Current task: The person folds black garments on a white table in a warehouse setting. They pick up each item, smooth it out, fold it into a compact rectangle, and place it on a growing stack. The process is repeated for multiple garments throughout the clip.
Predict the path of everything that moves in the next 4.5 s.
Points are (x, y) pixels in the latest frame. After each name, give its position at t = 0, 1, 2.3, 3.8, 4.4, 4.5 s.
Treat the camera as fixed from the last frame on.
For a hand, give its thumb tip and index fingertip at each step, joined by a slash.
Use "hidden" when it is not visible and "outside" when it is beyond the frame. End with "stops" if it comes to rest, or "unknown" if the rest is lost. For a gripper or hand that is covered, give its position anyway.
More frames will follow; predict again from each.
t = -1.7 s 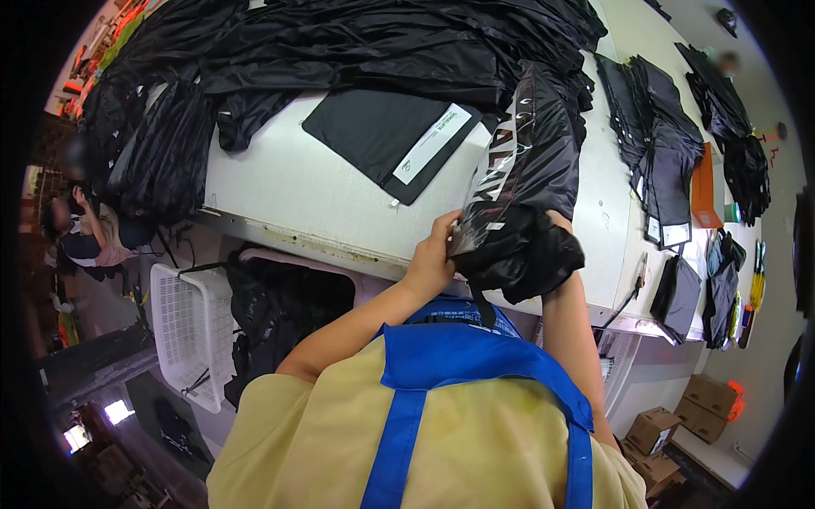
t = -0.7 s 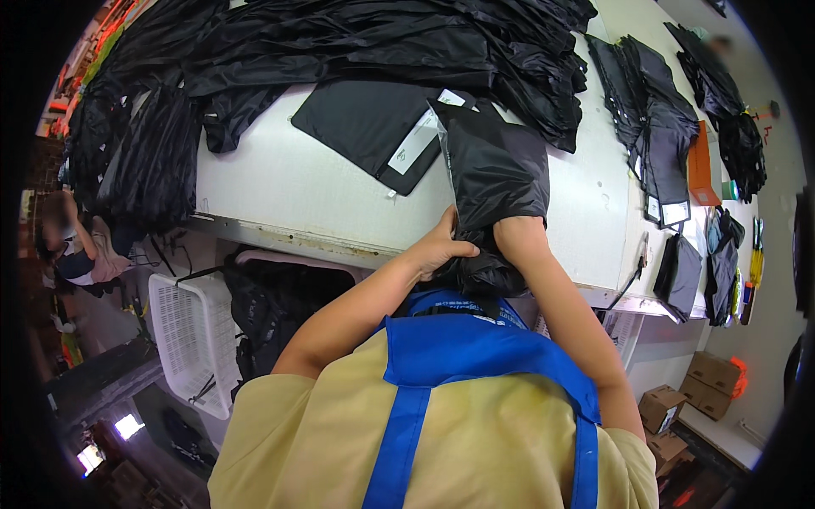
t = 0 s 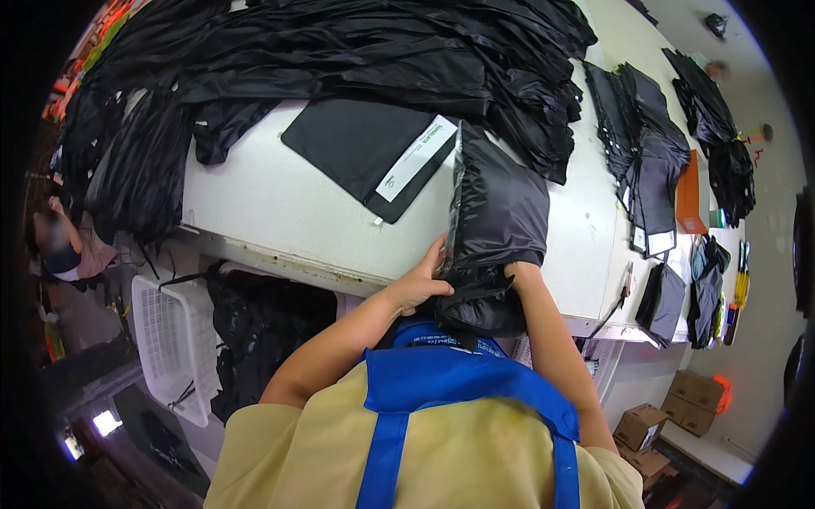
black zippered pouch: (499, 204) hidden (457, 193) (521, 284) (540, 280) (541, 280)
black rain jacket: (481, 303) (483, 292) (460, 282) (466, 238) (500, 262) (502, 262)
left hand: (454, 292)/(451, 233) (491, 313)/(487, 300) (451, 273)/(429, 225) (466, 231)/(443, 219) (496, 241)/(489, 241) (491, 238)/(486, 238)

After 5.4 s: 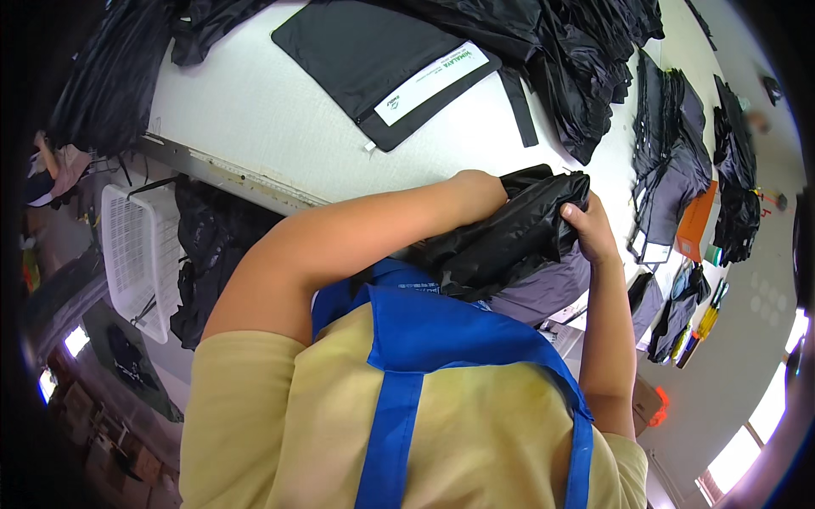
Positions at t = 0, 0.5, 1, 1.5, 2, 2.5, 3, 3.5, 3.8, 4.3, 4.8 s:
black zippered pouch: (545, 282) (552, 288) (543, 290) (546, 293) (570, 266) (573, 258) (571, 257) (583, 257) (565, 280) (567, 265) (547, 259)
black rain jacket: (509, 239) (512, 248) (491, 248) (482, 253) (491, 258) (487, 229) (496, 221) (527, 240) (493, 244) (500, 239) (467, 228)
left hand: (490, 212)/(490, 211) (512, 200)/(507, 182) (494, 164)/(494, 160) (496, 178)/(495, 174) (496, 202)/(496, 197) (474, 169)/(467, 175) (479, 159)/(470, 163) (490, 179)/(482, 161) (515, 230)/(502, 203) (487, 249)/(497, 199) (480, 200)/(476, 192)
right hand: (559, 209)/(553, 189) (558, 195)/(559, 177) (523, 196)/(523, 188) (513, 202)/(512, 198) (528, 189)/(534, 171) (474, 294)/(532, 244) (510, 258)/(533, 243) (542, 289)/(569, 271) (566, 282)/(579, 256) (604, 255)/(589, 253) (594, 224)/(593, 222)

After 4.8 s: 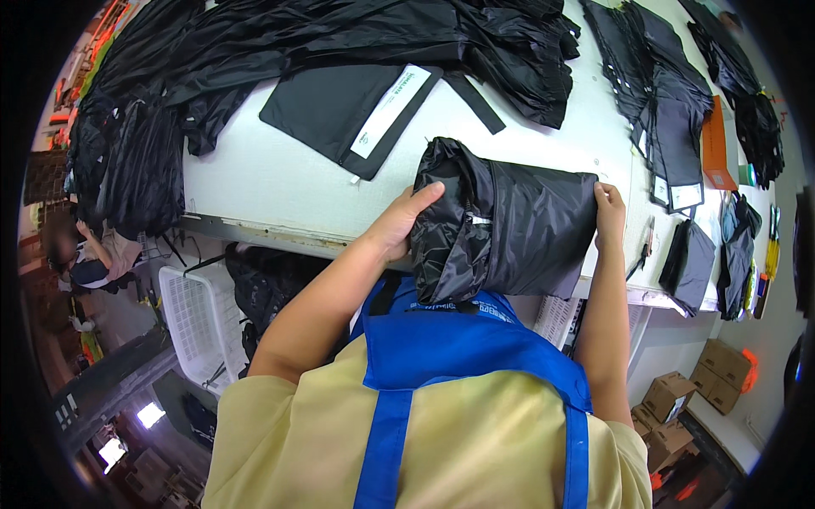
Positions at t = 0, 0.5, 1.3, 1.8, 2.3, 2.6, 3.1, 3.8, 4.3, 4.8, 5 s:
black zippered pouch: (541, 229) (555, 242) (561, 241) (548, 226) (582, 212) (609, 205) (613, 223) stops
black rain jacket: (448, 223) (500, 222) (513, 225) (462, 223) (457, 197) (417, 179) (421, 176) (440, 179) (450, 170) (462, 159) (469, 153)
folded black rain pants: hidden hidden hidden hidden hidden hidden hidden (539, 97) (590, 138) stops
left hand: (443, 192)/(452, 189) (492, 264)/(481, 213) (506, 264)/(505, 190) (449, 219)/(454, 186) (391, 178)/(396, 150) (335, 175)/(346, 166) (342, 175)/(333, 171) (371, 118)/(384, 97) (388, 230)/(343, 194) (441, 250)/(421, 198) (463, 234)/(459, 180)
right hand: (596, 183)/(598, 183) (482, 132)/(488, 133) (496, 130)/(499, 136) (595, 213)/(582, 217) (633, 201)/(626, 213) (671, 193)/(681, 203) (404, 266)/(396, 193) (594, 156)/(607, 130) (504, 174)/(519, 152) (493, 147)/(499, 140) (508, 144)/(523, 141)

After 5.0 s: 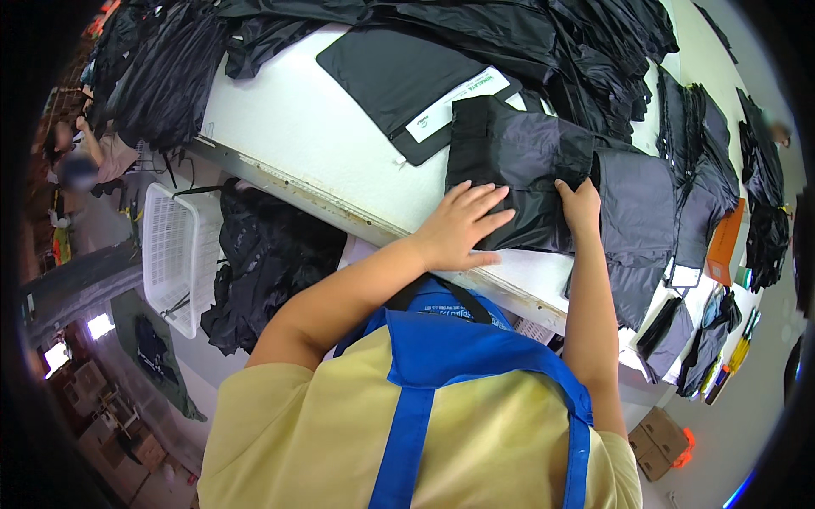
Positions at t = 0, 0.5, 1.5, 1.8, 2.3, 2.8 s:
folded black rain pants: (634, 204) (634, 204) (628, 208) (651, 218) (548, 188) (555, 177)
left hand: (496, 252)/(513, 200) (499, 212)/(512, 161) (595, 229)/(577, 206) (597, 226)/(582, 205) (479, 156)/(506, 164) (493, 174)/(477, 124)
right hand: (558, 179)/(571, 181) (610, 212)/(636, 199) (663, 218)/(668, 225) (697, 233)/(693, 222) (507, 224)/(524, 190) (617, 217)/(613, 201)

